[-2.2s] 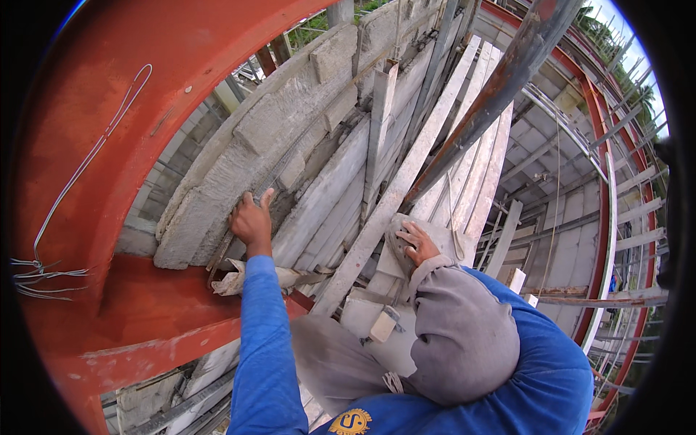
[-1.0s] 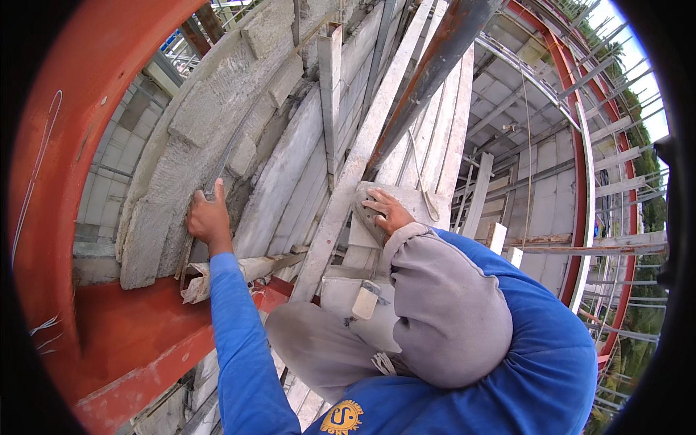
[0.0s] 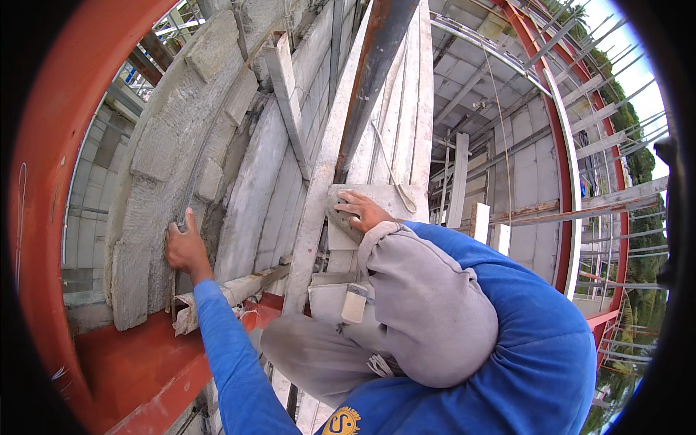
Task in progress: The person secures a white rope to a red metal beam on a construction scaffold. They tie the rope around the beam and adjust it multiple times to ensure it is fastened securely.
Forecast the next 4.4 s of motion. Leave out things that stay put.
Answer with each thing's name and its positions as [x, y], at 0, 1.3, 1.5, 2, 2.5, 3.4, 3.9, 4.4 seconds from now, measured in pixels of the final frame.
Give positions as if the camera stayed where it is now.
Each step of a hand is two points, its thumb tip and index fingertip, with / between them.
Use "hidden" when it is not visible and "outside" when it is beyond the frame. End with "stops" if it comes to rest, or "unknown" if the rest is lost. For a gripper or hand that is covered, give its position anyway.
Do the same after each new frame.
long thin rebar rod: [505, 136] [505, 136] [505, 136] [505, 136] [505, 136] [505, 136] [505, 136] [524, 239]
left hand: [189, 211]/[177, 231] [188, 210]/[170, 227] [188, 210]/[170, 228] [193, 207]/[183, 227] [192, 237]/[187, 240] [172, 237]/[169, 238] [168, 226]/[167, 230] [172, 225]/[168, 227]
right hand: [354, 222]/[336, 207] [352, 220]/[337, 206] [352, 221]/[336, 206] [356, 218]/[341, 205] [374, 205]/[371, 196] outside/[462, 419] [494, 327]/[498, 323] [472, 359]/[471, 359]

